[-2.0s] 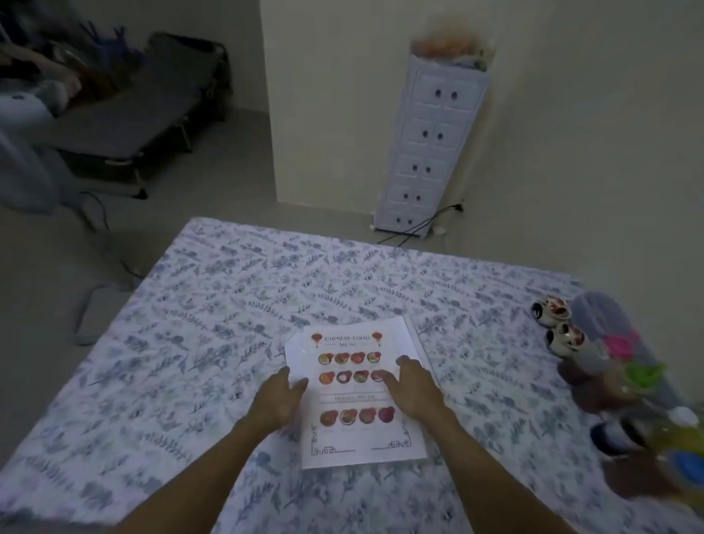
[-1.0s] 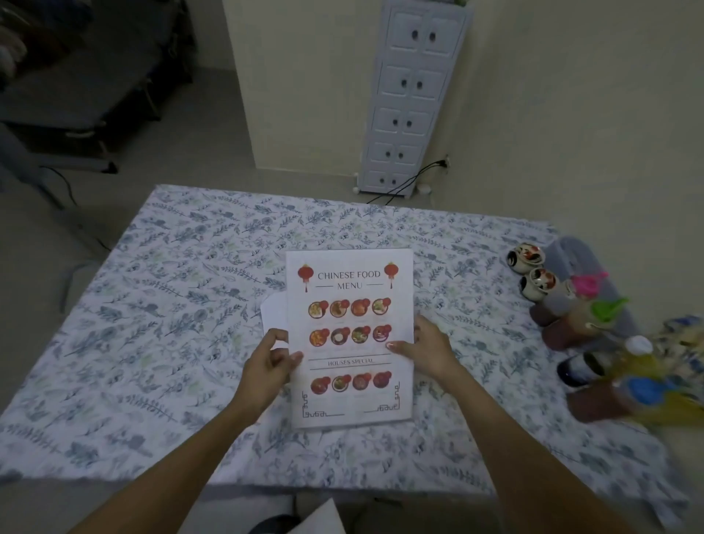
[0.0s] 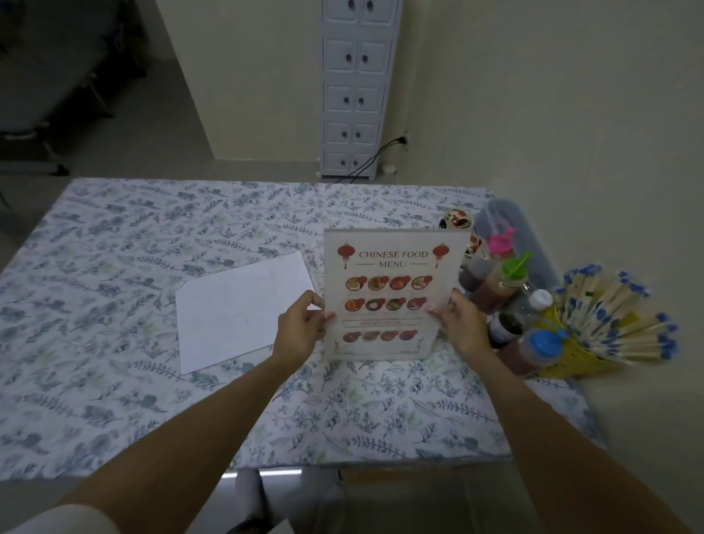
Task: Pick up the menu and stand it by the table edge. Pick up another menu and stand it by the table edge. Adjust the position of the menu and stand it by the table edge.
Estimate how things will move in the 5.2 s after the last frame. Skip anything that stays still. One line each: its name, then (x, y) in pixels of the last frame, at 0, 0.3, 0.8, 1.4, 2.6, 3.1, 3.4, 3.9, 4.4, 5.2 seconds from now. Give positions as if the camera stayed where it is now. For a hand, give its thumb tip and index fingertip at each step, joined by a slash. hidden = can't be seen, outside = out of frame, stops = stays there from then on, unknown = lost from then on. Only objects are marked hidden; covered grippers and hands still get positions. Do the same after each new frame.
Thai food menu stand: (244, 310) (244, 310) (244, 310) (248, 307) (207, 320) (192, 280) (184, 262) (171, 283) (168, 286) (161, 288)
left hand: (328, 309)/(320, 317) (327, 314)/(323, 320) (285, 326)/(294, 319) (195, 282)/(199, 266) (162, 292)/(176, 279) (130, 268)/(143, 262) (122, 267)/(126, 260) (108, 294)/(110, 288) (107, 296)/(106, 289) (111, 334)/(115, 327)
right hand: (428, 309)/(431, 303) (430, 315)/(437, 317) (377, 345)/(384, 339) (232, 337)/(276, 329) (239, 349)/(257, 324) (248, 293)/(239, 288) (242, 268)/(243, 285) (232, 289)/(220, 291) (228, 290)/(234, 304) (241, 305)/(245, 310)

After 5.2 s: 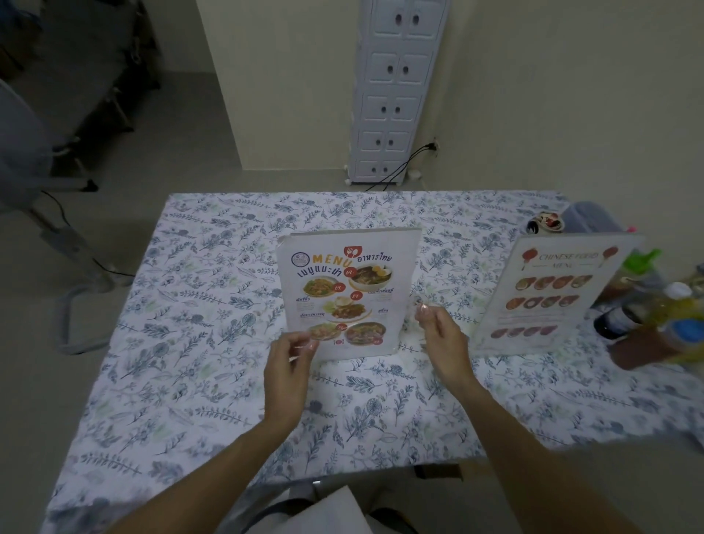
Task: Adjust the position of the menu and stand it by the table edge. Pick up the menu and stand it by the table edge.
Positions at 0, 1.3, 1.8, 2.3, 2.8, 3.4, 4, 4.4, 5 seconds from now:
Chinese food menu stand: (547, 295) (546, 294) (538, 287) (552, 188) (556, 134) (545, 160) stops
left hand: (312, 342)/(311, 336) (502, 301)/(499, 297) (491, 290)/(490, 289) (510, 184)/(512, 181) (524, 137)/(521, 136) (517, 161)/(513, 160) (518, 161)/(516, 161) (521, 169)/(497, 165) (557, 184)/(525, 171)
right hand: (425, 308)/(415, 313) (583, 298)/(582, 296) (575, 294)/(570, 293) (589, 187)/(584, 193) (585, 136)/(580, 143) (567, 167)/(563, 168) (569, 164)/(564, 171) (571, 172)/(579, 173) (601, 188)/(616, 173)

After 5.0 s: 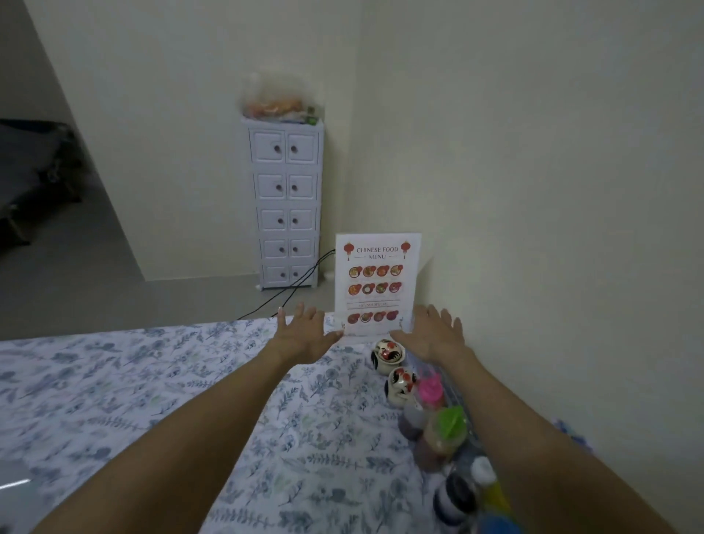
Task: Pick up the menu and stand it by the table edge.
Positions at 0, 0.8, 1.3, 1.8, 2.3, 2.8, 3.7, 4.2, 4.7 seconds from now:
Thai food menu stand: (11, 501) (11, 501) (11, 501) outside outside outside outside outside outside
left hand: (340, 329)/(319, 310) outside/(142, 483) outside outside outside outside outside outside outside
right hand: (391, 330)/(417, 307) outside/(312, 473) outside outside/(67, 510) outside outside outside outside outside

